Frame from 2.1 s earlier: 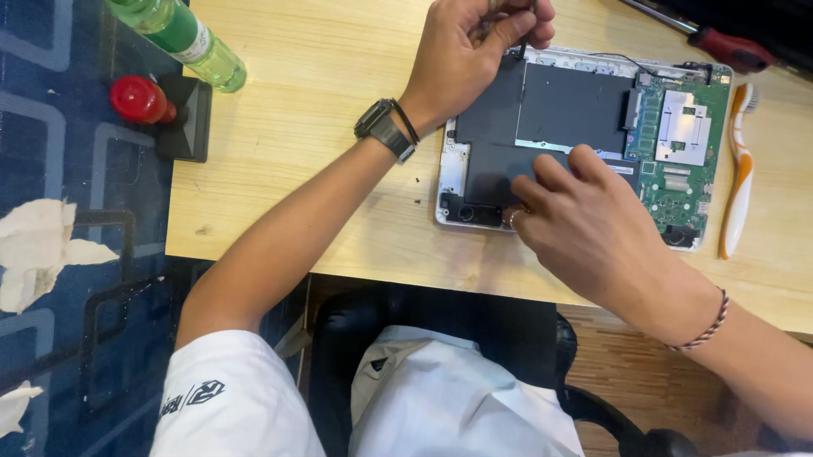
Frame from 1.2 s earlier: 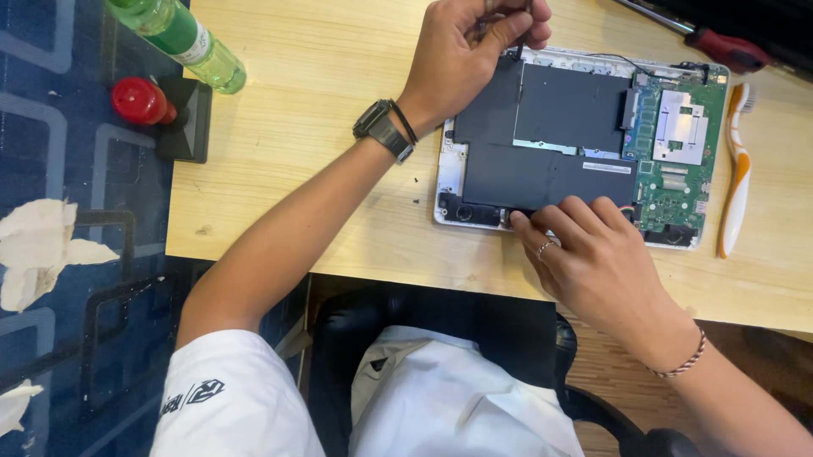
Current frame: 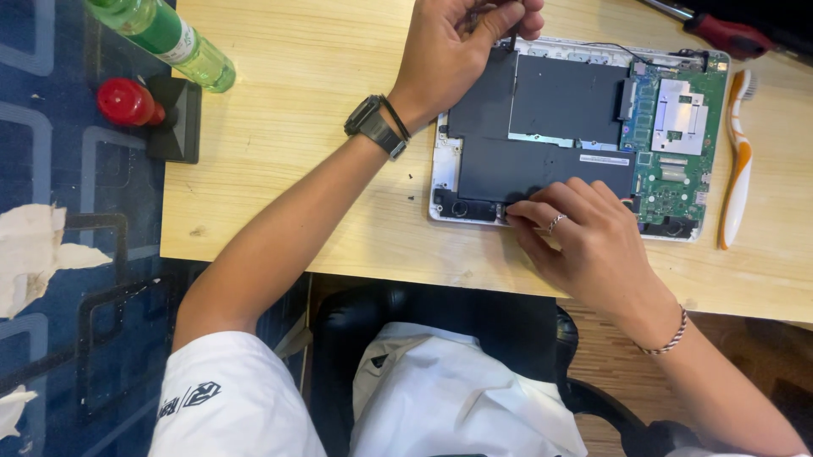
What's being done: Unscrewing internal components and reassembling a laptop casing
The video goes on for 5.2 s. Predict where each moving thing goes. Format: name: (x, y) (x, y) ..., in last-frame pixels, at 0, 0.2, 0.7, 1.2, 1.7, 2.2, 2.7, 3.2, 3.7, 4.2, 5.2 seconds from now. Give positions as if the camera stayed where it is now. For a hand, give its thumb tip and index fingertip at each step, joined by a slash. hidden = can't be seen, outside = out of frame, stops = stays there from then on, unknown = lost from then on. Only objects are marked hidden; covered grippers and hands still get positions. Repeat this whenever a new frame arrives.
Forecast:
large red and black screwdriver: (514, 25) (514, 27) (512, 32) (512, 32) (514, 27) (521, 9) (697, 60) (709, 131) (668, 139) (658, 148) (642, 194)
left hand: (523, 5)/(535, 3) (521, 6)/(537, 3) (522, 4)/(530, 17) (520, 4)/(531, 14) (522, 5)/(538, 2) (525, 5)/(536, 1) (576, 145)/(589, 131) (553, 211)/(560, 204) (540, 214)/(546, 208) (539, 215)/(543, 208) (535, 233)/(544, 223)
right hand: (510, 213)/(515, 212) (521, 209)/(526, 204) (521, 215)/(525, 207) (516, 216)/(519, 210) (511, 226)/(506, 217) (570, 200)/(558, 183) (666, 78)/(695, 28) (689, 150)/(709, 103) (651, 160)/(673, 120) (640, 168)/(664, 129) (610, 239)/(728, 171)

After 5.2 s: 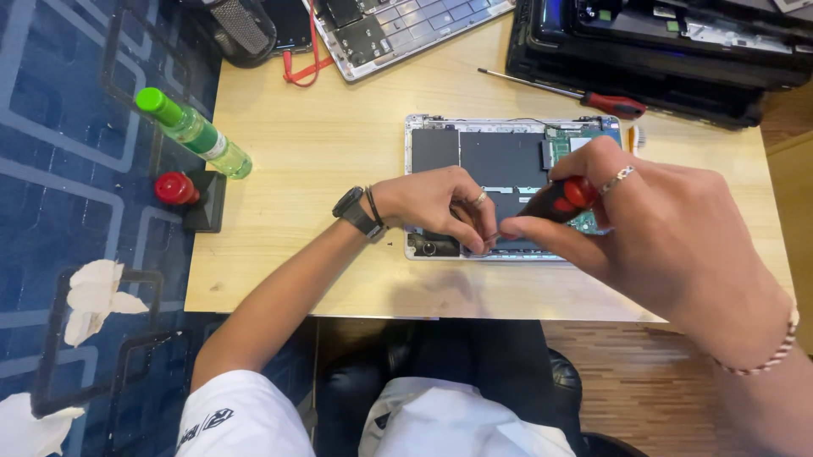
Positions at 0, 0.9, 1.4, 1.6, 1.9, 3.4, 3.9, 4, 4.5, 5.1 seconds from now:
large red and black screwdriver: (544, 207) (519, 222) (489, 225) (485, 226) (502, 209) (493, 243) (493, 235) stops
left hand: (484, 254)/(492, 246) (481, 259)/(482, 247) (480, 253)/(481, 249) (476, 250)/(483, 242) (476, 251)/(480, 257) (492, 249)/(487, 258) (484, 252)/(487, 243) stops
right hand: (517, 236)/(575, 177) (490, 249)/(550, 208) (530, 243)/(493, 202) (522, 237)/(517, 208) (569, 238)/(489, 221) (542, 248)/(502, 229) (506, 252)/(534, 226) (485, 260)/(535, 222) (480, 266)/(502, 214) (526, 259)/(515, 218)

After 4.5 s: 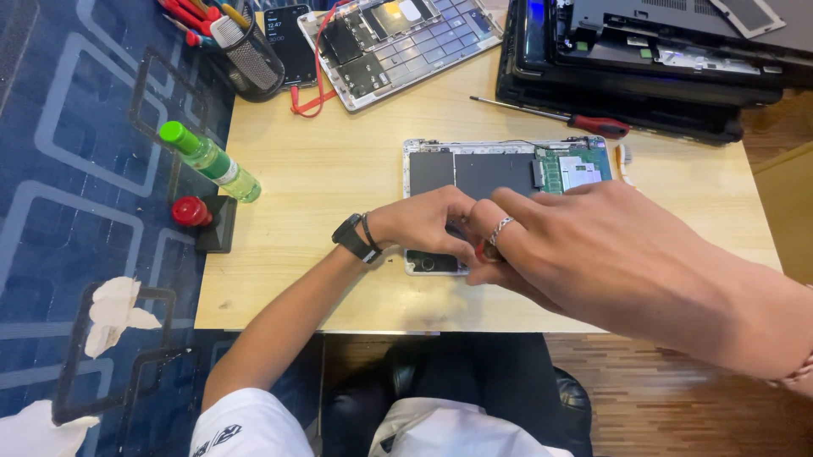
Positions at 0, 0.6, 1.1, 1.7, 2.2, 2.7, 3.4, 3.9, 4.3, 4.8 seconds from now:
large red and black screwdriver: (486, 250) (487, 247) (485, 253) (503, 245) (499, 239) (501, 245) (447, 225) (460, 221) (471, 218) (474, 238)
left hand: (480, 268)/(487, 254) (487, 262)/(486, 259) (484, 267)/(493, 258) (484, 267)/(474, 255) (470, 250)/(474, 255) (484, 256)/(474, 259) (466, 258)/(465, 254) (461, 245)/(437, 237) (462, 242)/(438, 233) (463, 247)/(443, 240)
right hand: (474, 273)/(493, 224) (518, 267)/(506, 229) (509, 257)/(491, 227) (487, 260)/(537, 233) (476, 259)/(541, 221) (459, 246)/(568, 256) (525, 259)/(505, 259) (517, 239)/(503, 234) (540, 240)/(536, 234) (539, 257)/(506, 237)

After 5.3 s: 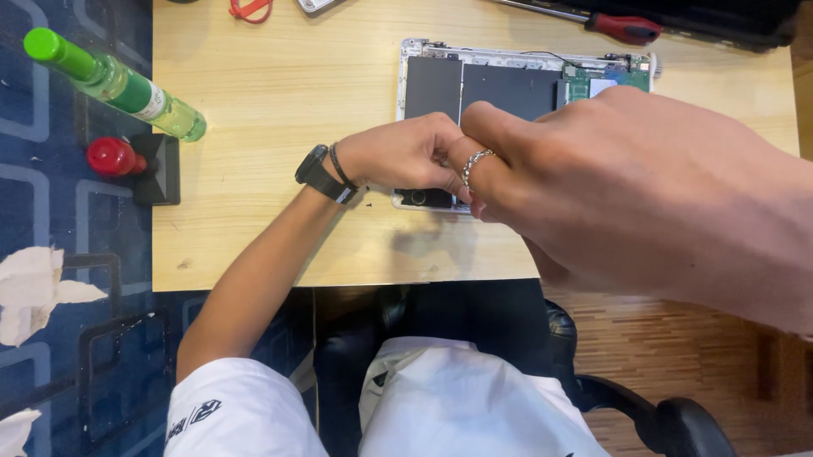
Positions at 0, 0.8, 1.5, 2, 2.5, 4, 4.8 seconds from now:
large red and black screwdriver: (475, 203) (441, 35) (452, 24) (491, 48) (485, 50) (553, 49) (635, 80)
left hand: (477, 205)/(483, 209) (455, 125)/(455, 124) (455, 101)/(455, 104) (484, 117)/(488, 123) (482, 116)/(490, 121) (528, 124)/(537, 128) (603, 144)/(610, 142)
right hand: (548, 204)/(496, 170) (538, 203)/(577, 162) (372, 204)/(391, 211) (611, 205)/(621, 201) (589, 203)/(591, 205) (680, 163)/(693, 140) (585, 197)/(587, 185)

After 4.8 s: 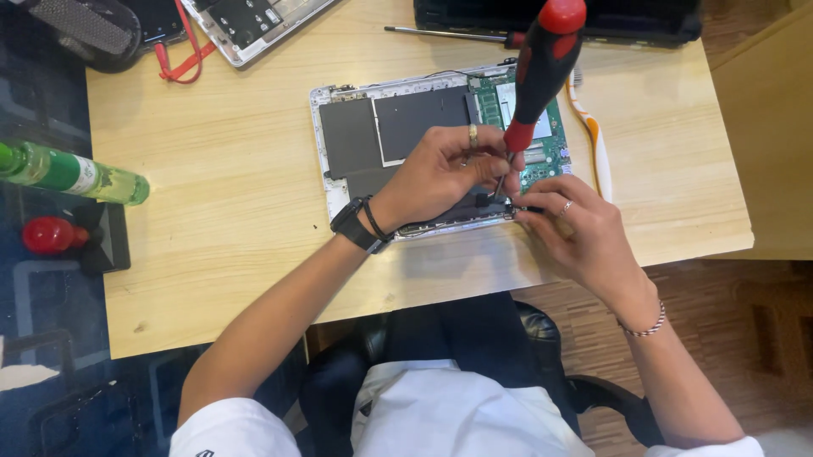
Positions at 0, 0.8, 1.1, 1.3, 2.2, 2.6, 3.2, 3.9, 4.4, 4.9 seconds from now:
large red and black screwdriver: (531, 102) (604, 354) (577, 340) (569, 336) (601, 318) (603, 318) (605, 314) (625, 293) (641, 268) (643, 264)
left hand: (515, 164)/(521, 161) (514, 196)/(527, 187) (506, 187)/(522, 182) (506, 186)/(522, 182) (506, 207)/(516, 194) (506, 206)/(514, 197) (507, 206)/(514, 199) stops
right hand: (518, 211)/(517, 199) (564, 331)/(588, 325) (545, 322)/(565, 316) (539, 321)/(557, 310) (566, 301)/(589, 293) (572, 303)/(597, 292) (576, 301)/(600, 288) (599, 283)/(620, 273) (626, 256)/(633, 251) (628, 252)/(629, 246)

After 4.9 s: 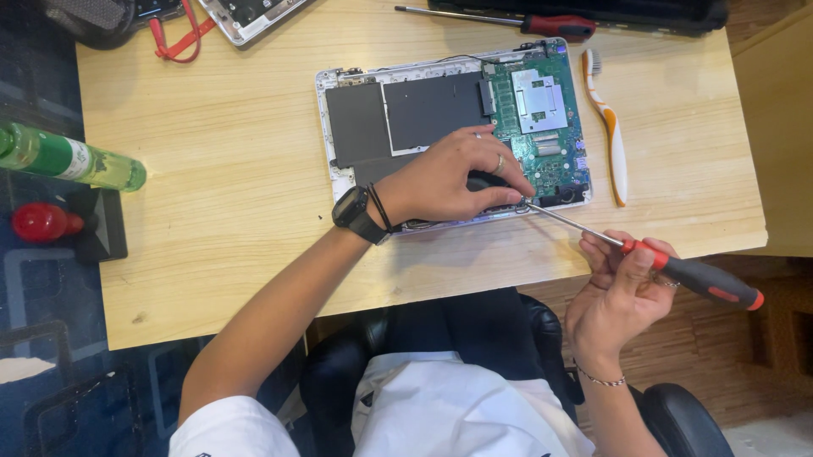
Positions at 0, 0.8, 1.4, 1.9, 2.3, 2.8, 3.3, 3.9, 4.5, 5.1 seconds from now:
large red and black screwdriver: (661, 261) (661, 259) (674, 266) (693, 260) (685, 250) (678, 243) (681, 214) (622, 133) (598, 159) (588, 186)
left hand: (521, 196)/(531, 198) (524, 208)/(532, 209) (528, 212)/(515, 215) (525, 214)/(520, 215) (526, 199)/(532, 201) (527, 199)/(528, 203) (534, 201)/(539, 190) (539, 193)/(542, 204) (534, 191)/(544, 206) (512, 189)/(542, 204)
right hand: (646, 249)/(645, 243) (647, 246)/(644, 240) (656, 250)/(662, 247) (667, 244)/(674, 236) (652, 238)/(666, 230) (644, 231)/(657, 223) (623, 202)/(633, 194) (674, 138)/(786, 5) (626, 175)/(582, 101) (596, 206)/(614, 157)

